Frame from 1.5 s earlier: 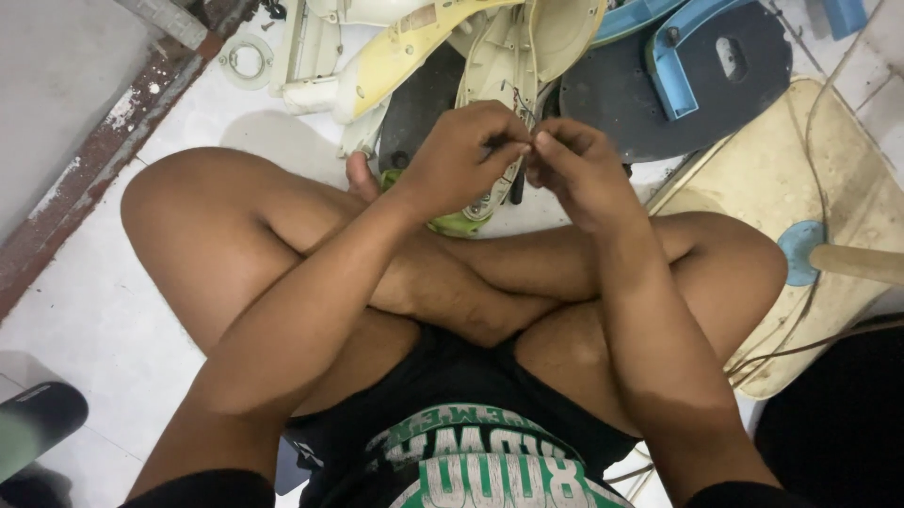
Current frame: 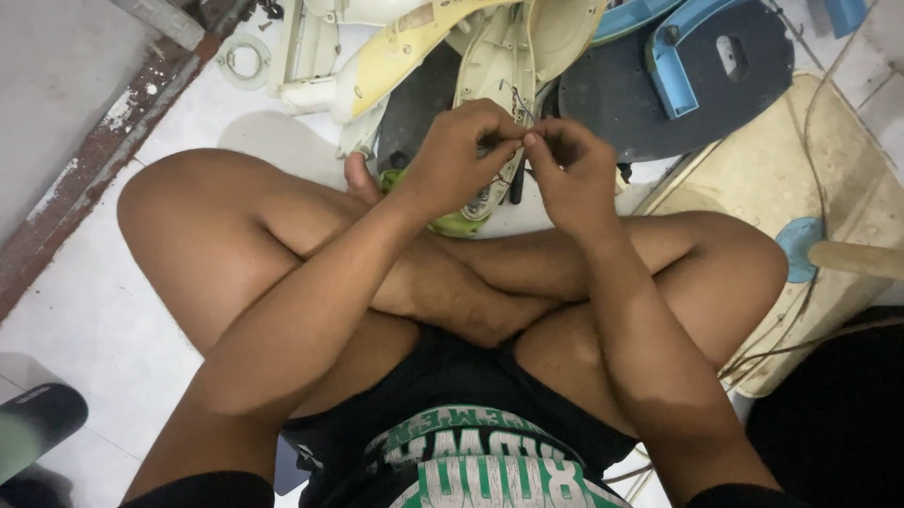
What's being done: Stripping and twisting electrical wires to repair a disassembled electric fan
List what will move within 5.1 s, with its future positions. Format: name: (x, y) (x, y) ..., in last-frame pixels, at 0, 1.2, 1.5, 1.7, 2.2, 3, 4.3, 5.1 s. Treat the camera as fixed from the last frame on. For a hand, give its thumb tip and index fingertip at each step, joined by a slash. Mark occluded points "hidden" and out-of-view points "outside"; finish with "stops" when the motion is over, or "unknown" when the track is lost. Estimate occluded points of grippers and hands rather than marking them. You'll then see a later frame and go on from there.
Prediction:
thin red and grey fan wires: (523, 116) (517, 113) (520, 118) (521, 119) (519, 127) (505, 134) (497, 127) (517, 111)
left hand: (515, 140)/(516, 139) (508, 126)/(515, 127) (512, 134)/(520, 136) (515, 135)/(520, 140) (505, 159)/(513, 150) (486, 152)/(481, 148) (464, 172)/(462, 158) (489, 115)/(469, 132)
right hand: (530, 140)/(528, 141) (527, 132)/(522, 136) (522, 133)/(524, 140) (528, 139)/(534, 140) (528, 175)/(524, 157) (503, 166)/(496, 165) (548, 141)/(545, 124) (567, 181)/(583, 189)

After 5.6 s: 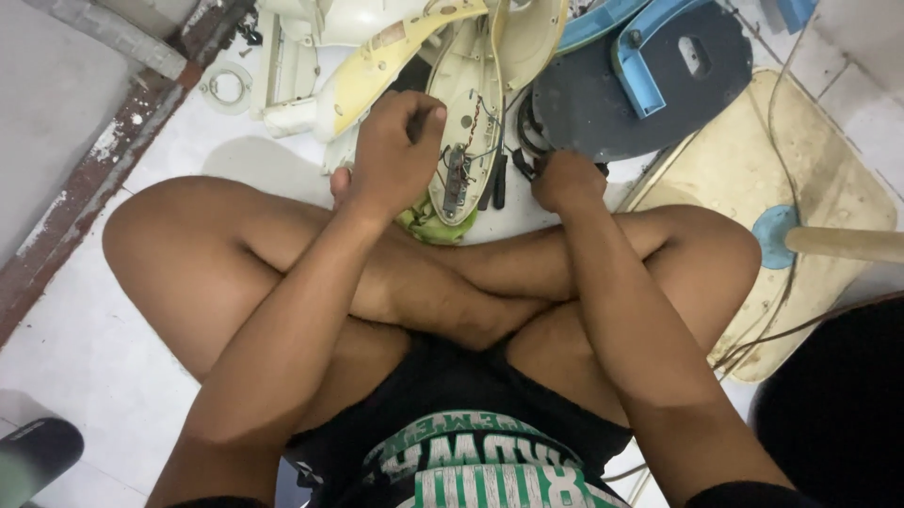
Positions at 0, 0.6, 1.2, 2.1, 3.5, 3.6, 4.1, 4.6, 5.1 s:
thin red and grey fan wires: (470, 138) (470, 138) (470, 138) (470, 138) (495, 129) stops
strip of black electrical tape: (528, 167) (525, 159) (520, 147) (542, 141) hidden hidden hidden hidden hidden
left hand: (438, 119)/(439, 119) (517, 178)/(527, 162) (495, 142)/(501, 142) (517, 159)/(510, 172) (489, 145)/(481, 142) (485, 155)/(474, 130) (480, 170)/(481, 172) (491, 161)/(494, 163) (487, 169)/(491, 170)
right hand: (543, 176)/(548, 179) (509, 191)/(511, 205) (545, 138)/(535, 152) (566, 110)/(566, 140) (587, 101)/(569, 125) (598, 100)/(580, 123) (530, 160)/(513, 144) (502, 171)/(492, 165) (513, 157)/(515, 150)

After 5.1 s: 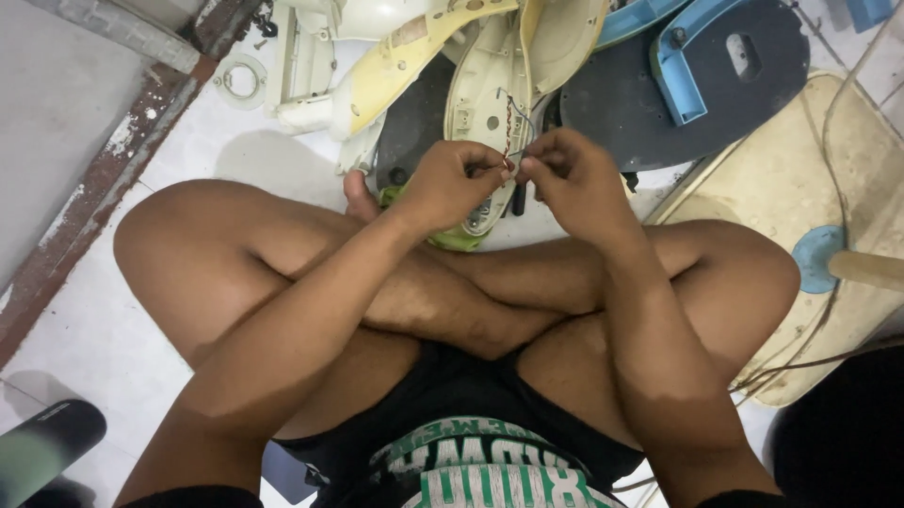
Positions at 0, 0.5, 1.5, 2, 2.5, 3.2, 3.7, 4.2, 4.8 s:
right hand: (526, 165)/(529, 157) (514, 174)/(514, 169) (512, 178)/(506, 177) (518, 195)/(502, 175) (510, 173)/(505, 170) (509, 169)/(496, 174) (502, 172)/(504, 173) (503, 166)/(503, 169) (506, 165)/(506, 170)

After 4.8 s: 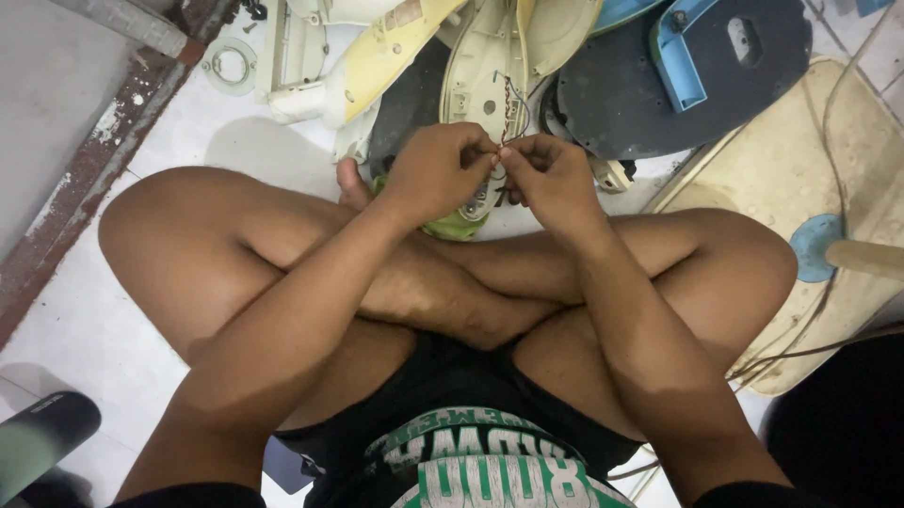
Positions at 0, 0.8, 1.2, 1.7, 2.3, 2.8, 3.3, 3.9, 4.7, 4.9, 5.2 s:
strip of black electrical tape: hidden hidden hidden (489, 107) (495, 105) (488, 105) (498, 110) (505, 135) (496, 148) (495, 148) (498, 139)
left hand: (486, 155)/(488, 157) (477, 135)/(484, 134) (475, 135)/(483, 137) (488, 139)/(492, 133) (486, 136)/(488, 133) (485, 136)/(484, 133) (490, 143)/(490, 140) (488, 152)/(490, 140) (476, 131)/(481, 133) (480, 133)/(488, 135) (485, 133)/(495, 130)
right hand: (503, 153)/(504, 158) (506, 138)/(495, 136) (498, 133)/(503, 133) (507, 124)/(512, 118) (508, 146)/(497, 144) (497, 157)/(487, 160) (498, 166)/(497, 171) (520, 132)/(519, 128) (510, 157)/(507, 162) (504, 163)/(503, 165) (512, 149)/(505, 140)

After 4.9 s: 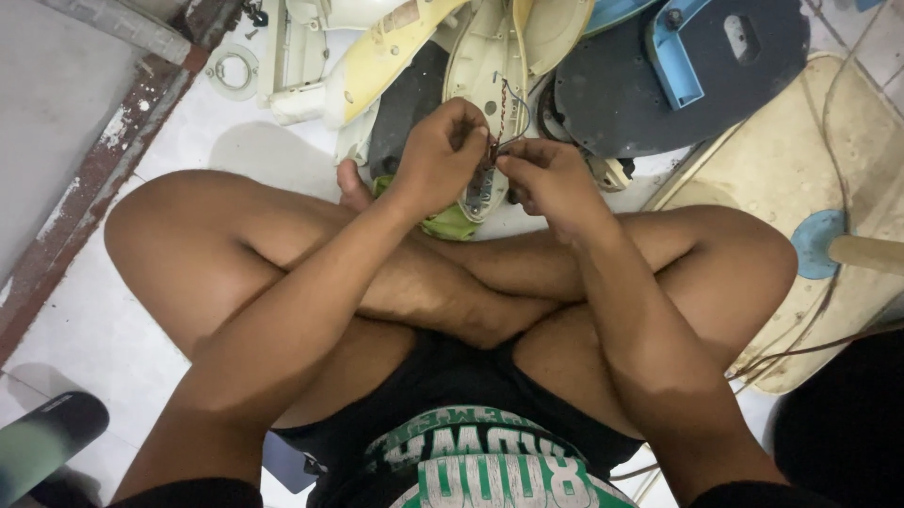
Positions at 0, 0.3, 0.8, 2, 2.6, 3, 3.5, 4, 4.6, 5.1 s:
thin red and grey fan wires: (499, 131) (498, 127) (493, 120) (495, 117) (493, 119) (494, 120) (502, 119) (506, 118) (512, 117) (498, 131)
left hand: (477, 131)/(484, 133) (482, 131)/(492, 128) (477, 130)/(486, 132) (480, 137)/(481, 112) (479, 134)/(490, 111) (471, 127)/(484, 107) (492, 148)/(492, 133) (493, 145)/(497, 141) (497, 146)/(499, 145) (471, 163)/(473, 158)
right hand: (501, 161)/(501, 163) (508, 146)/(502, 138) (494, 136)/(499, 131) (498, 149)/(496, 130) (492, 155)/(495, 130) (500, 146)/(498, 139) (504, 135)/(502, 136) (513, 123)/(510, 131) (527, 116)/(524, 121) (592, 98)/(579, 124)

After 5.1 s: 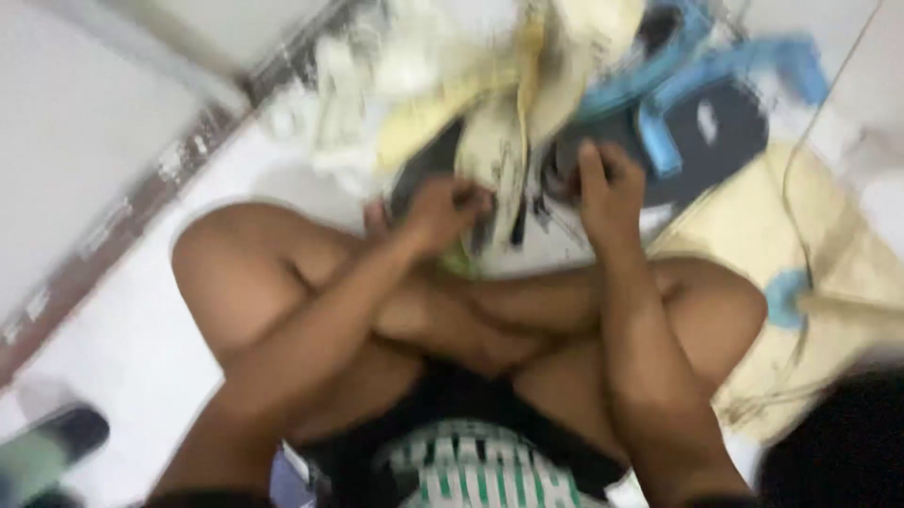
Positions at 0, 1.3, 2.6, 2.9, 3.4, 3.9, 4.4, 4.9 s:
left hand: (480, 203)/(482, 200) (475, 191)/(477, 165) (492, 189)/(494, 169) (487, 190)/(489, 184) (492, 182)/(492, 177) (492, 191)/(496, 186) stops
right hand: (587, 151)/(576, 173) (498, 192)/(497, 194) (498, 190)/(499, 191) (498, 187)/(499, 188) (509, 183)/(509, 184) (505, 188)/(506, 187) (494, 186)/(502, 195) (507, 189)/(500, 186)

